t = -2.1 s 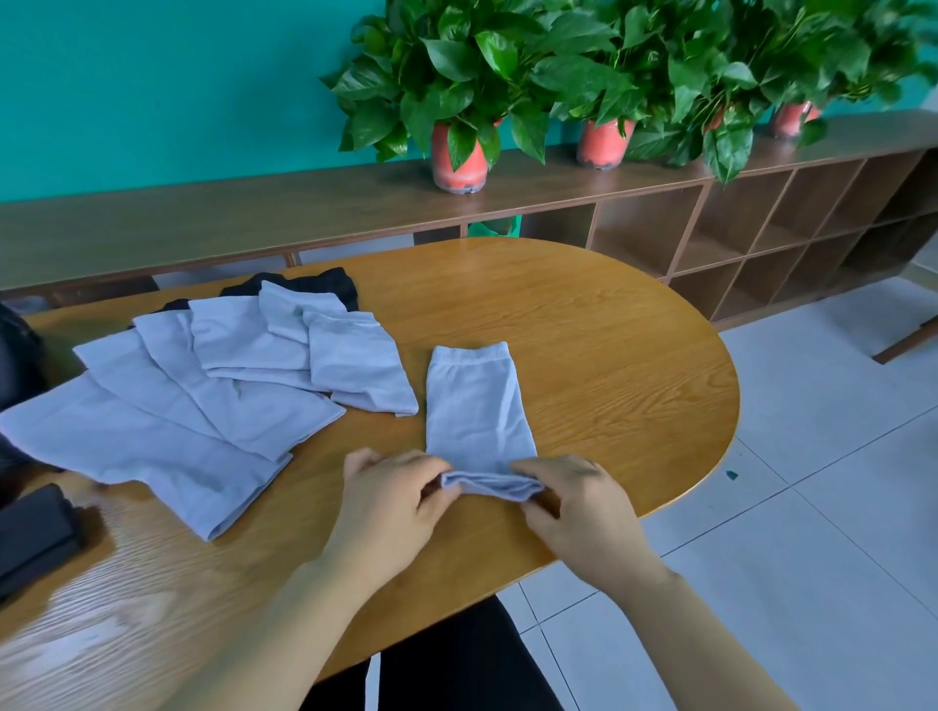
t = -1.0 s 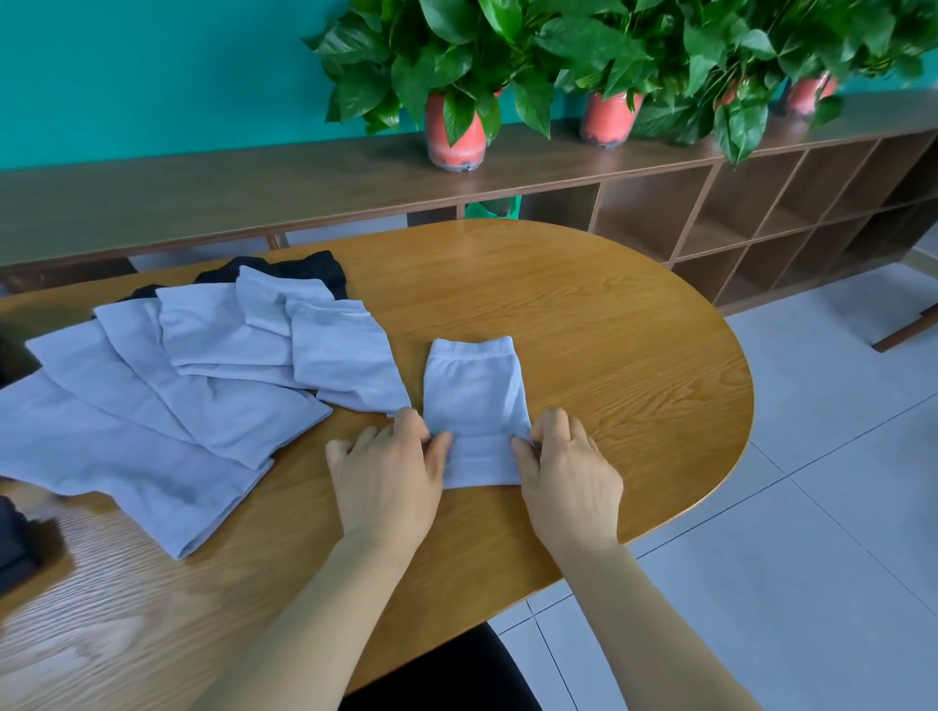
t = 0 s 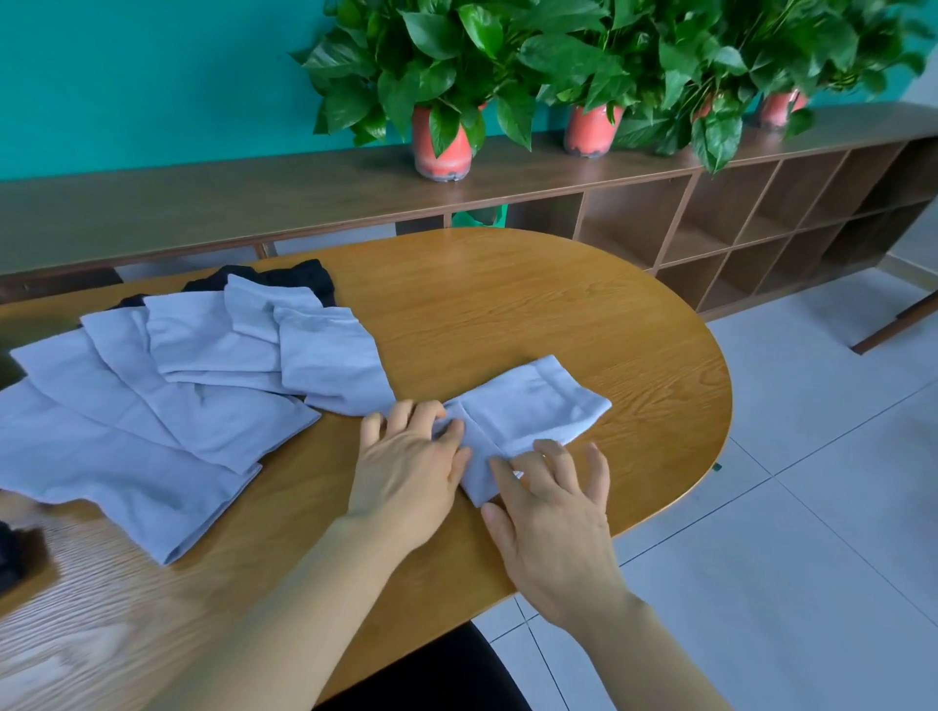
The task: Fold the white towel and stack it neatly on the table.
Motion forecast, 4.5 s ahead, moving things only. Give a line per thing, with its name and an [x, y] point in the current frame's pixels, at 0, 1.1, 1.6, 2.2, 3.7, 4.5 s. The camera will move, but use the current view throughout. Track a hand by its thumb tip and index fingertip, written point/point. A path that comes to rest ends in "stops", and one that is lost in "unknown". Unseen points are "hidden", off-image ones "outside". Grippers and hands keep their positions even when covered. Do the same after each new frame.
white towel: [516, 419] [507, 426] [496, 444] [491, 448] [489, 418] [488, 415]
left hand: [459, 446]/[449, 438] [490, 439]/[476, 436] [488, 499]/[483, 475] [477, 537]/[474, 516] [444, 432]/[441, 437] [469, 441]/[479, 405]
right hand: [492, 503]/[502, 478] [546, 451]/[557, 472] [546, 458]/[533, 456] [523, 492]/[520, 456] [547, 418]/[553, 436] [511, 465]/[521, 437]

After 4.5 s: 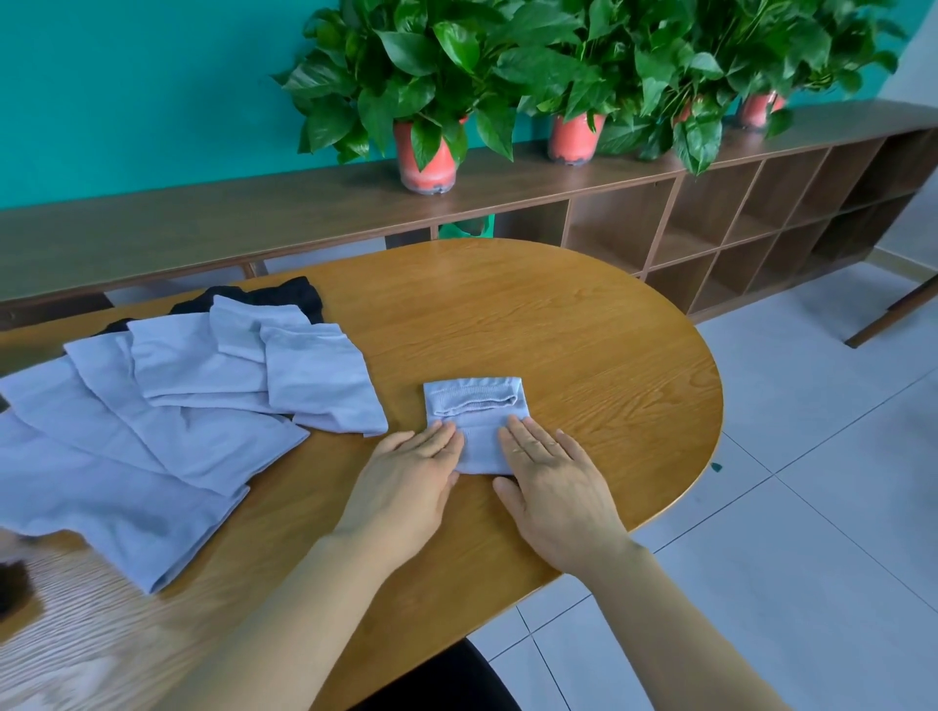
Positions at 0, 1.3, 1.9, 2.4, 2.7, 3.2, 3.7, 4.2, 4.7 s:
white towel: [478, 427] [471, 430] [464, 434] [465, 432] [479, 431] [483, 360] [484, 335] stops
left hand: [458, 454]/[468, 417] [429, 413]/[413, 393] [459, 446]/[459, 401] [432, 495]/[443, 454] [439, 444]/[453, 407] [427, 360]/[469, 330] [458, 344]/[470, 312] [288, 325]/[280, 306] [268, 335]/[256, 345]
right hand: [502, 477]/[512, 447] [497, 397]/[519, 391] [479, 447]/[474, 409] [478, 448]/[480, 397] [522, 450]/[507, 450] [497, 391]/[508, 395] [496, 360]/[508, 362] [400, 333]/[407, 352] [336, 335]/[344, 337]

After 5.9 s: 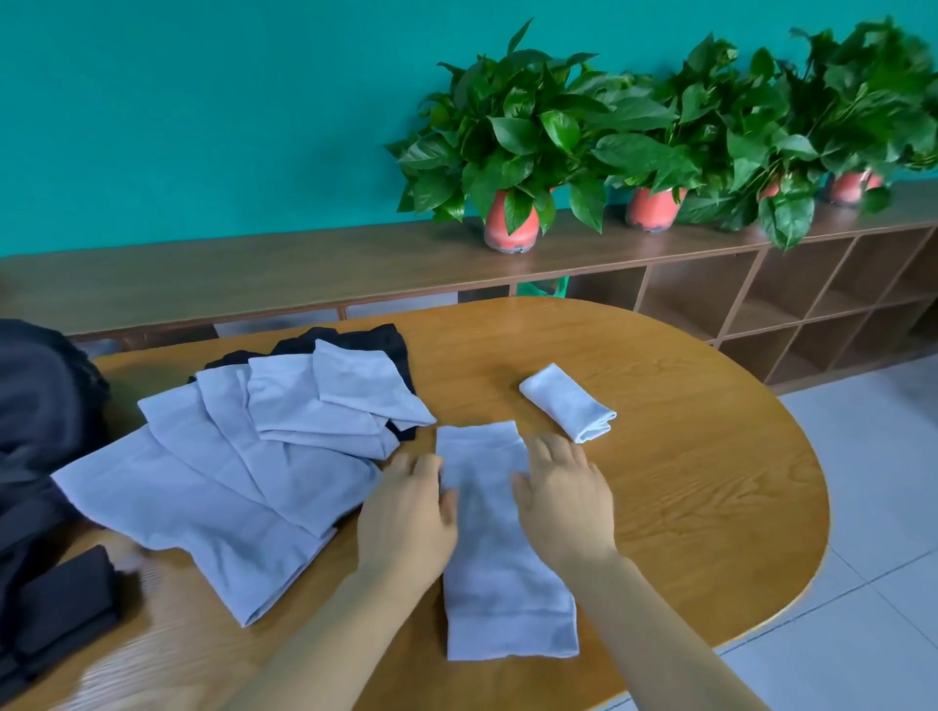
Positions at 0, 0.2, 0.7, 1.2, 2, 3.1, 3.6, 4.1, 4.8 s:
white towel: [495, 540] [500, 552] [502, 541] [497, 549] [507, 546] [505, 511] [507, 507] [522, 528] [498, 506]
left hand: [452, 482]/[441, 462] [490, 482]/[473, 434] [489, 508]/[471, 438] [493, 586]/[471, 509] [454, 640]/[480, 639] [468, 542]/[456, 536] [511, 612]/[488, 559] [466, 531]/[460, 506] [525, 558]/[515, 567]
right hand: [518, 480]/[527, 451] [483, 495]/[493, 442] [500, 492]/[519, 438] [529, 599]/[528, 500] [554, 697]/[527, 605] [539, 519]/[578, 530] [527, 585]/[523, 521] [483, 631]/[493, 579] [543, 512]/[535, 510]

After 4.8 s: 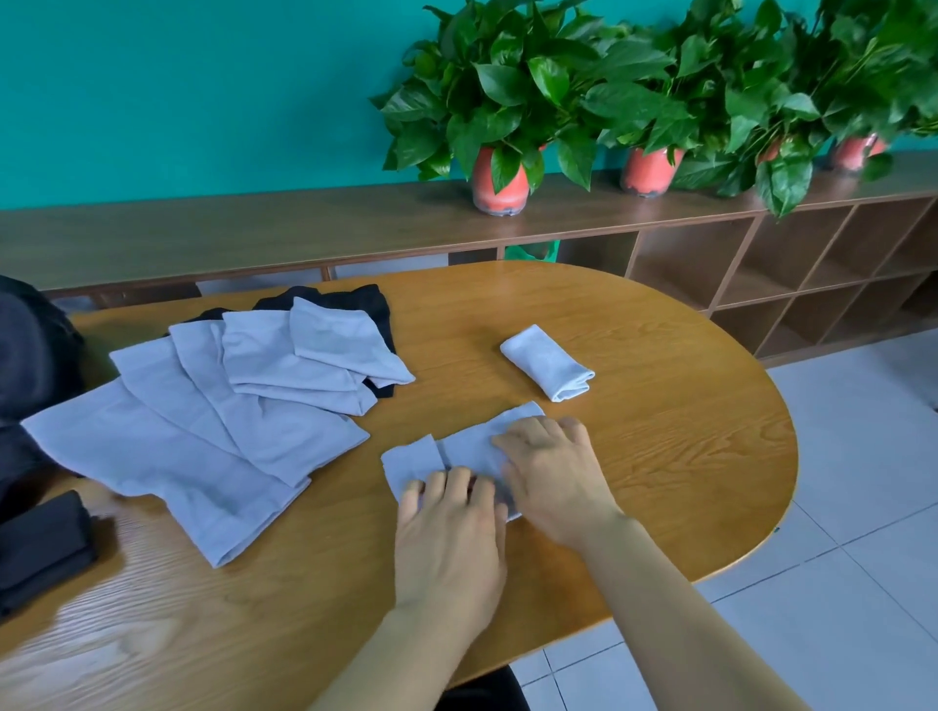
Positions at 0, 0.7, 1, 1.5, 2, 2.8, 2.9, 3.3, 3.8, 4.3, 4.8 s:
white towel: [472, 459] [475, 478] [465, 483] [471, 507] [474, 491] [478, 469] [479, 470] [475, 469] [468, 489] [472, 488] [472, 460]
left hand: [494, 507]/[486, 516] [458, 513]/[466, 481] [454, 530]/[448, 493] [462, 624]/[459, 551] [457, 541]/[457, 552] [452, 479]/[429, 478] [436, 475]/[425, 474] [452, 527]/[447, 492] [448, 519]/[467, 509] [448, 512]/[460, 521] [444, 438]/[426, 446]
right hand: [515, 465]/[510, 464] [515, 485]/[522, 483] [517, 489]/[512, 496] [512, 553]/[510, 541] [531, 562]/[512, 529] [521, 466]/[539, 474] [533, 467]/[542, 474] [489, 523]/[510, 479] [510, 540]/[502, 465] [519, 525]/[494, 495] [510, 431]/[519, 431]

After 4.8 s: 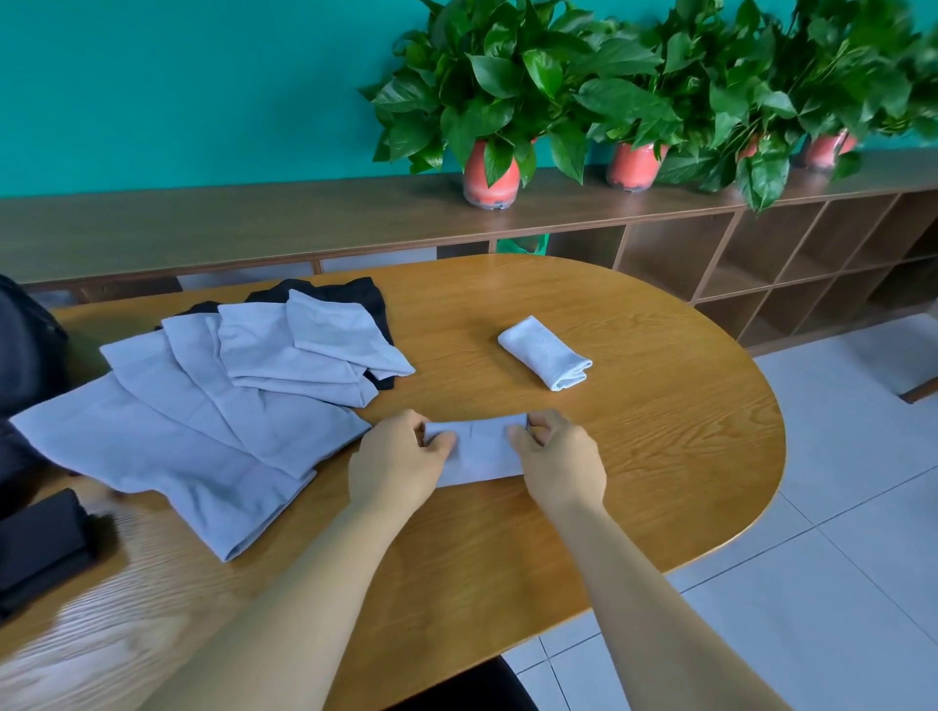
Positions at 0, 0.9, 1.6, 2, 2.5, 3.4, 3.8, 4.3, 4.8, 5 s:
white towel: [478, 449] [477, 455] [501, 452] [502, 386] [504, 356] stops
white towel: [344, 331] [344, 331] [344, 331] [344, 331] [344, 331] [335, 328] [353, 310] [410, 347] [460, 533] [455, 504]
left hand: [449, 427]/[431, 436] [469, 494]/[459, 423] [473, 479]/[463, 465] [493, 387]/[490, 367] [491, 350]/[497, 340] [296, 305]/[285, 301] [314, 280]/[326, 254] [335, 300]/[329, 333] [374, 424]/[355, 462] [387, 397]/[383, 401]
right hand: [514, 419]/[522, 419] [499, 474]/[492, 420] [531, 497]/[525, 481] [519, 435]/[515, 422] [508, 398]/[508, 386] [379, 321]/[379, 325] [376, 303]/[392, 299] [443, 291]/[464, 316] [489, 421]/[512, 444] [487, 403]/[495, 419]

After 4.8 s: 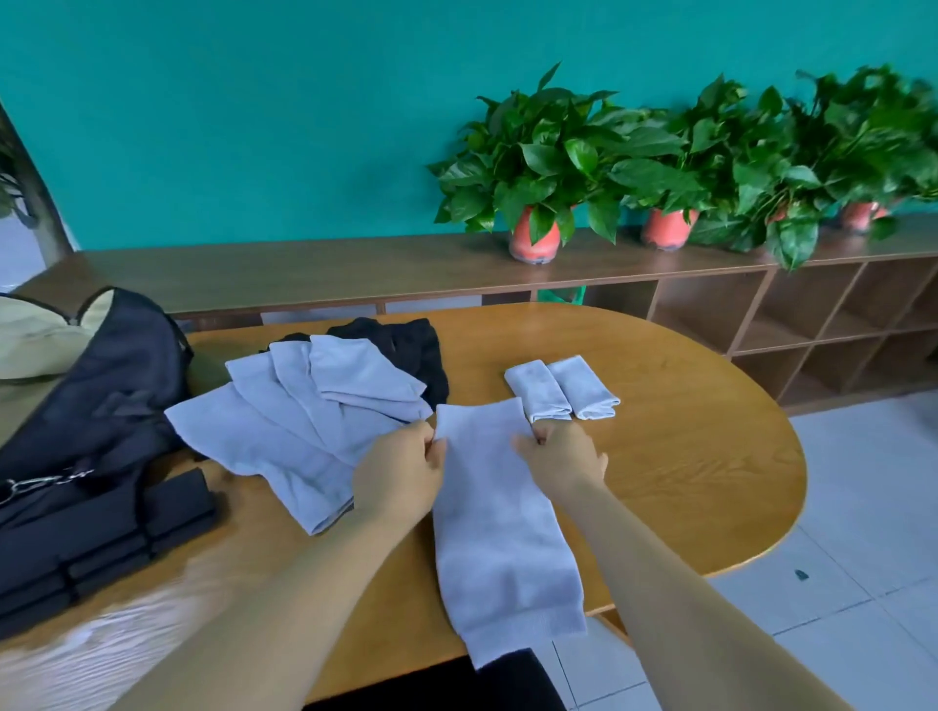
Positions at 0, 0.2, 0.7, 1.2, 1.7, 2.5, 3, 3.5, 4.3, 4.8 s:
white towel: [501, 528] [497, 507] [493, 525] [486, 507] [481, 505] [483, 499] [484, 474] [483, 475] [498, 481] [502, 487]
left hand: [434, 433]/[418, 461] [445, 412]/[440, 416] [486, 486]/[470, 436] [460, 475]/[443, 450] [472, 548]/[451, 505] [448, 573]/[450, 572] [456, 477]/[423, 511] [435, 500]/[424, 502] [453, 503]/[445, 493] [473, 496]/[477, 491]
right hand: [528, 438]/[547, 456] [526, 424]/[533, 437] [492, 477]/[494, 431] [501, 469]/[518, 425] [518, 554]/[520, 488] [541, 604]/[509, 541] [522, 486]/[536, 515] [532, 490]/[547, 496] [490, 549]/[502, 519] [527, 492]/[519, 483]

